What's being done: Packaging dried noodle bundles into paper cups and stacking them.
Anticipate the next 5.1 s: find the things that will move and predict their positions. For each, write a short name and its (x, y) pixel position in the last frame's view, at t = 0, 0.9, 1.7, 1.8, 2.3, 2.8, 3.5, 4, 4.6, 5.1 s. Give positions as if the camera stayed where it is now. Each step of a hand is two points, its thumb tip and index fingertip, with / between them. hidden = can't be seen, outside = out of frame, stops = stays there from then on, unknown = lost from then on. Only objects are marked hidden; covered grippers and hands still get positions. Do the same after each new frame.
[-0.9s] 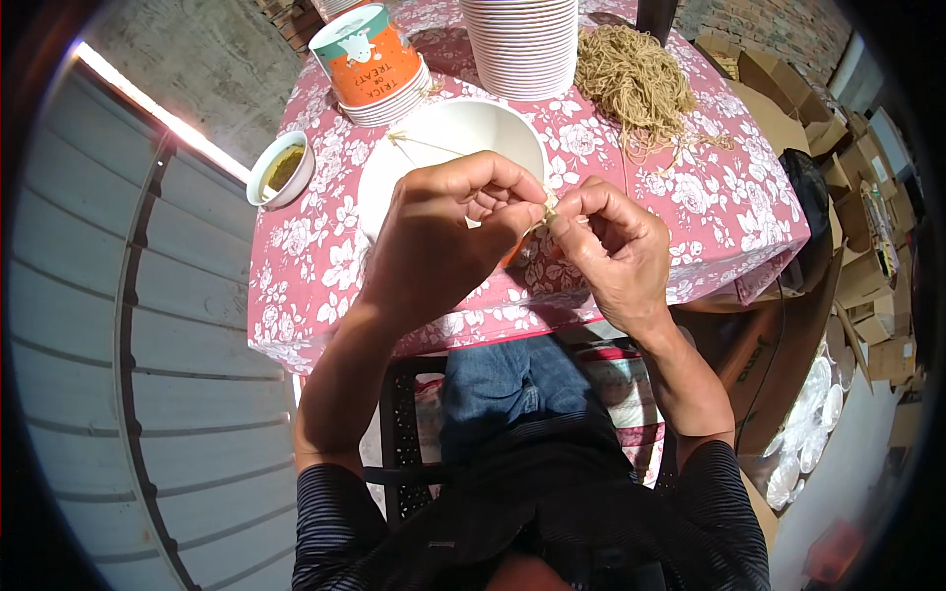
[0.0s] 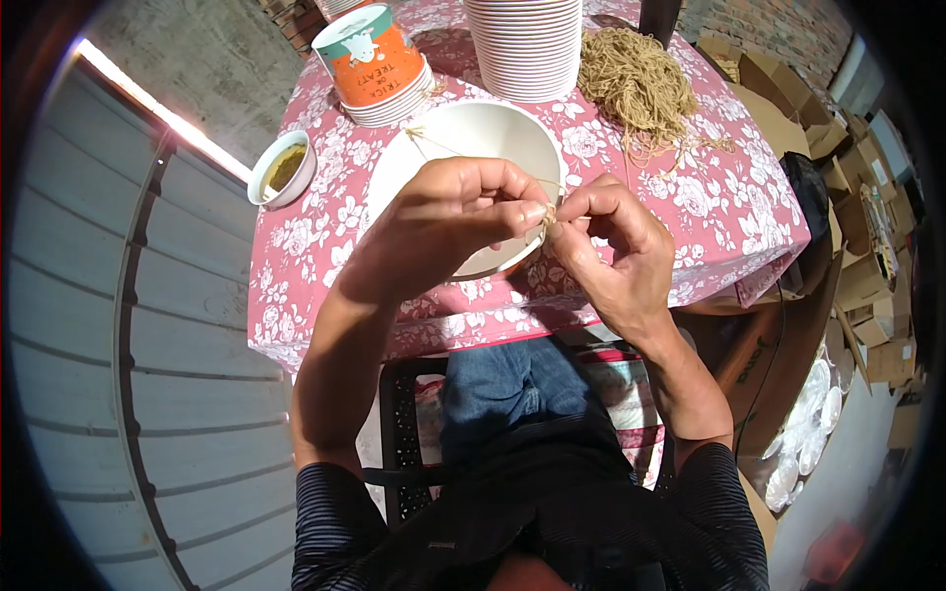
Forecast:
orange Halloween paper bucket: (466, 180) (465, 183) (471, 180) (467, 180) (474, 171) (515, 200) (523, 190) (472, 189) outside (368, 42)
piece of tan twine: (548, 216) (555, 210) (566, 220) (565, 217) (573, 215) (579, 259) (571, 238) (537, 175) hidden hidden
left hand: (538, 215)/(539, 215) (547, 206)/(546, 207) (533, 219)/(539, 198) (532, 230)/(541, 207) (552, 235)/(553, 219) (515, 268)/(517, 264) (508, 277)/(505, 273) (407, 152)/(401, 129) (299, 44)/(270, 20) (364, 41)/(364, 21)
right hand: (556, 225)/(561, 212) (559, 222)/(574, 203) (586, 218)/(586, 215) (592, 213)/(588, 213) (584, 214)/(582, 210) (606, 258)/(605, 238) (639, 198)/(653, 189) (546, 259)/(565, 181) outside/(409, 2) (413, 26)/(427, 49)

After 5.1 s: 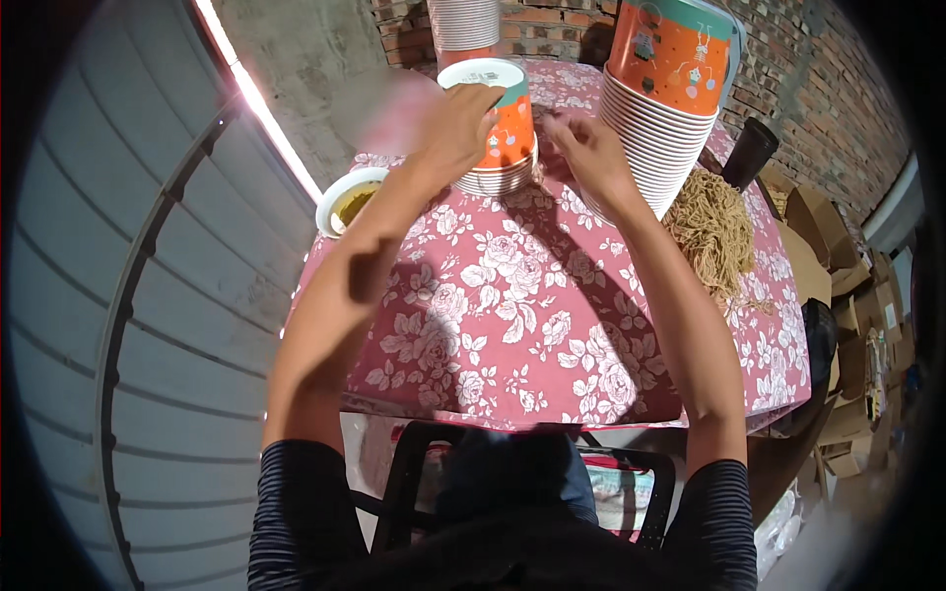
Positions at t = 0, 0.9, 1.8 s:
orange Halloween paper bucket: (673, 53) (660, 54) (677, 25)
left hand: (488, 113)/(493, 90) (588, 70)/(596, 71) (648, 44)/(628, 14)
right hand: (543, 120)/(545, 146) (700, 116)/(703, 105) (727, 62)/(725, 46)

